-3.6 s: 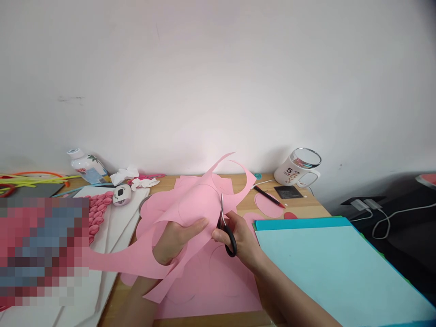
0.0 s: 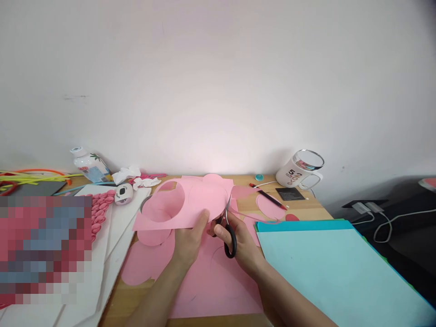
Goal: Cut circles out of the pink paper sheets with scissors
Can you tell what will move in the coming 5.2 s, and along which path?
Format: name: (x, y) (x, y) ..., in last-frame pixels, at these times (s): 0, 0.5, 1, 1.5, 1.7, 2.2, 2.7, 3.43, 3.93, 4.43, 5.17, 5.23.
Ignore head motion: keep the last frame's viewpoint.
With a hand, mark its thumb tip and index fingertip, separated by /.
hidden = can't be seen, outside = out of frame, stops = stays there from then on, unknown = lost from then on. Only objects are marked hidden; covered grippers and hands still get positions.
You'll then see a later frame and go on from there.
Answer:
left hand: (206, 210)/(201, 200) (208, 213)/(202, 200) (208, 212)/(201, 199) (212, 216)/(202, 201) (212, 215)/(202, 201) (210, 214)/(210, 210) (207, 212)/(204, 206) (211, 214)/(207, 209) (211, 215)/(207, 218) (209, 213)/(206, 217) (214, 215)/(209, 209) (215, 216)/(210, 209)
right hand: (214, 224)/(214, 228) (214, 223)/(217, 227) (214, 225)/(218, 228) (215, 223)/(218, 227) (216, 222)/(219, 228) (217, 222)/(221, 230) (215, 224)/(219, 232) (214, 225)/(218, 229) (214, 225)/(217, 232) (214, 225)/(219, 234) (207, 234)/(218, 232) (208, 234)/(219, 231)

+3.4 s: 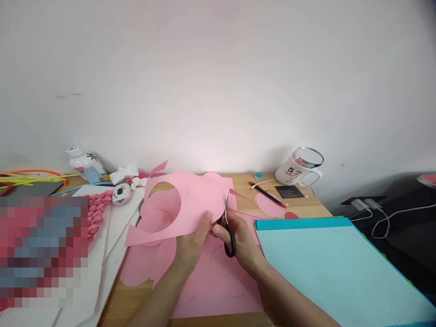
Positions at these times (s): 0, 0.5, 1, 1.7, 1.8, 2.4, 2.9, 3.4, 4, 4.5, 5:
left hand: (210, 213)/(206, 208) (210, 215)/(206, 217) (208, 213)/(205, 217) (213, 215)/(208, 208) (214, 215)/(209, 208) (214, 215)/(209, 210) (215, 214)/(212, 227) (215, 211)/(211, 231) (208, 210)/(205, 214) (211, 214)/(207, 213) (212, 213)/(209, 225)
right hand: (213, 225)/(217, 229) (213, 225)/(216, 231) (213, 225)/(218, 233) (206, 233)/(217, 231) (207, 234)/(219, 231) (209, 231)/(215, 232) (210, 229)/(213, 234) (206, 233)/(215, 238) (205, 234)/(215, 239) (208, 234)/(213, 233) (209, 231)/(213, 234)

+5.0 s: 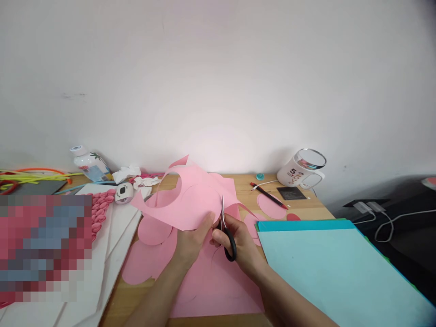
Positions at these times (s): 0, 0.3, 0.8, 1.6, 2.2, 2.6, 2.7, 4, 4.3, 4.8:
pink paper sheet with circular cutouts: (195, 197) (195, 197) (194, 197) (198, 195) (199, 194) (200, 193) (200, 193) (205, 188) (210, 183) (215, 191)
left hand: (213, 213)/(211, 225) (211, 214)/(205, 221) (213, 211)/(208, 224) (213, 214)/(209, 216) (216, 214)/(210, 230) (213, 213)/(209, 222) (213, 212)/(208, 218) (200, 205)/(200, 201) (201, 204)/(196, 193) (204, 207)/(197, 193)

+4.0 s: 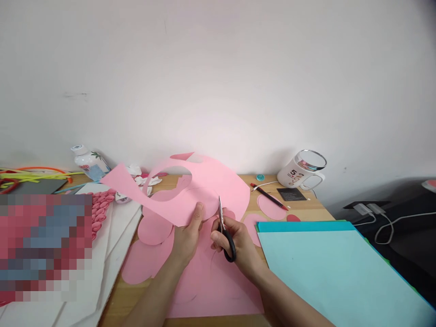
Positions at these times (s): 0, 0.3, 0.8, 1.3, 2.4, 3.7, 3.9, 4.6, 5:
pink paper sheet with circular cutouts: (205, 188) (211, 184) (215, 191) (216, 190) (216, 191) (221, 195) stops
left hand: (200, 205)/(200, 201) (201, 204)/(196, 193) (204, 207)/(197, 194) (205, 207)/(198, 196) (203, 207)/(199, 202) (213, 212)/(210, 206) stops

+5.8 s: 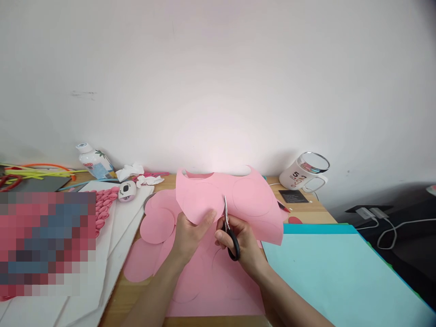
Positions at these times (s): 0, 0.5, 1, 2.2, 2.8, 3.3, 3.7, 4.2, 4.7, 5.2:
left hand: (214, 212)/(211, 217) (213, 210)/(212, 211) (215, 212)/(212, 211) (218, 217)/(215, 217) (216, 216)/(214, 218) (216, 215)/(210, 220) (215, 215)/(205, 223) (214, 213)/(204, 224) (212, 210)/(209, 220) (219, 219)/(210, 225)
right hand: (213, 231)/(223, 239) (214, 232)/(224, 240) (213, 236)/(219, 230) (214, 235)/(223, 229) (216, 232)/(223, 231) (216, 232)/(223, 232) (217, 231)/(225, 235) (215, 230)/(225, 236) (214, 231)/(222, 238) (214, 234)/(224, 231)

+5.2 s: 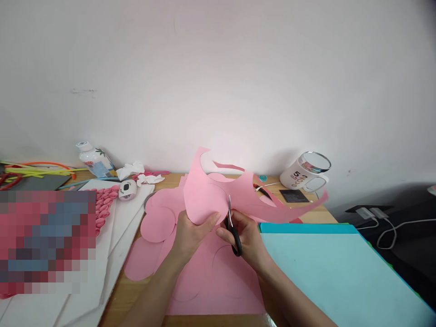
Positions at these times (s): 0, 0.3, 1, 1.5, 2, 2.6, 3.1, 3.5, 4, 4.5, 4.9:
left hand: (220, 218)/(210, 224) (219, 217)/(210, 224) (216, 213)/(210, 222) (216, 214)/(206, 227) (218, 214)/(211, 233) (220, 216)/(211, 234) (220, 216)/(212, 234) (220, 217)/(211, 234) (218, 216)/(208, 234) (217, 215)/(207, 232) (217, 214)/(206, 231)

